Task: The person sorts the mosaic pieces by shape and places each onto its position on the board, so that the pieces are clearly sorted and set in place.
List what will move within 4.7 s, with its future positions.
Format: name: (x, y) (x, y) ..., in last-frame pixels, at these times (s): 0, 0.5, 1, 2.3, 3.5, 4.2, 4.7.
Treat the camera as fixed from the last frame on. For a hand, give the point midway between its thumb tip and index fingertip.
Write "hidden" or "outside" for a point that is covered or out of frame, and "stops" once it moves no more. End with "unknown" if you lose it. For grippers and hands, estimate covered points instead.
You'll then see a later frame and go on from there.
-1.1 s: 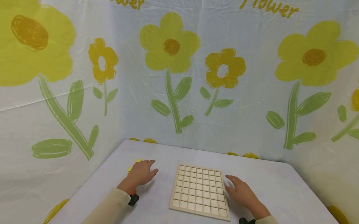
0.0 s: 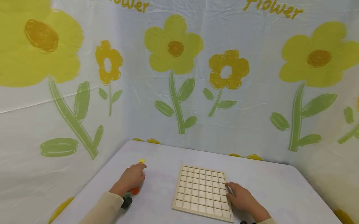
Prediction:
red square tile: hidden hidden hidden hidden (163, 177) (173, 176) (178, 176)
left hand: (145, 173) (141, 175) (138, 181) (138, 183) (164, 181) (174, 180) (179, 180)

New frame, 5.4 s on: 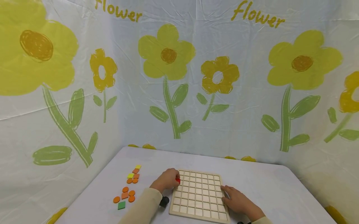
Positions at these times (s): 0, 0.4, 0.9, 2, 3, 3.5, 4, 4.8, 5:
left hand: (178, 184) (180, 183) (181, 184) (178, 182) (159, 179) (150, 178) (142, 176) (137, 177) (137, 177)

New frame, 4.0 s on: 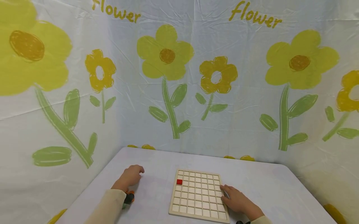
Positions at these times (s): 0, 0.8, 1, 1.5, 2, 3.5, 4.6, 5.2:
orange square tile: hidden hidden hidden hidden hidden (170, 179) (183, 182) (185, 183)
left hand: (141, 176) (136, 177) (137, 177) (135, 180) (135, 180) (170, 182) (185, 183) (186, 184)

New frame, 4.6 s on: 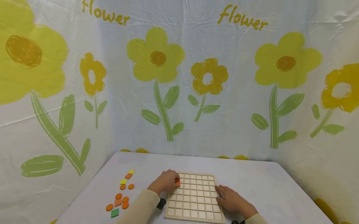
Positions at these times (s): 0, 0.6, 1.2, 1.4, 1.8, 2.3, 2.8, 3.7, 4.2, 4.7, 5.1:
left hand: (180, 185) (181, 186) (182, 187) (182, 186) (182, 187) (177, 182) (164, 178) (139, 178) (132, 179) (126, 181) (123, 183)

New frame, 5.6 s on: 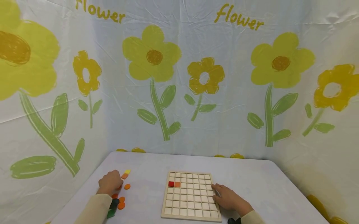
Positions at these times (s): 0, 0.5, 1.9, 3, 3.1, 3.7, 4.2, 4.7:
yellow square tile: hidden hidden (138, 175) (157, 175) (159, 176) (166, 179) (172, 182) (177, 182)
left hand: (118, 185) (119, 185) (136, 180) (156, 178) (158, 180) (167, 183) (172, 185) (177, 185)

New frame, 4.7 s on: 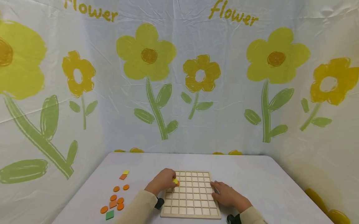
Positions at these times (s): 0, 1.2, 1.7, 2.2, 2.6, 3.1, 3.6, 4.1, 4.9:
yellow square tile: (176, 181) (182, 183) stops
left hand: (176, 184) (180, 185) (183, 185) (181, 187) (181, 187) (180, 185) (179, 181) (170, 178) (151, 175)

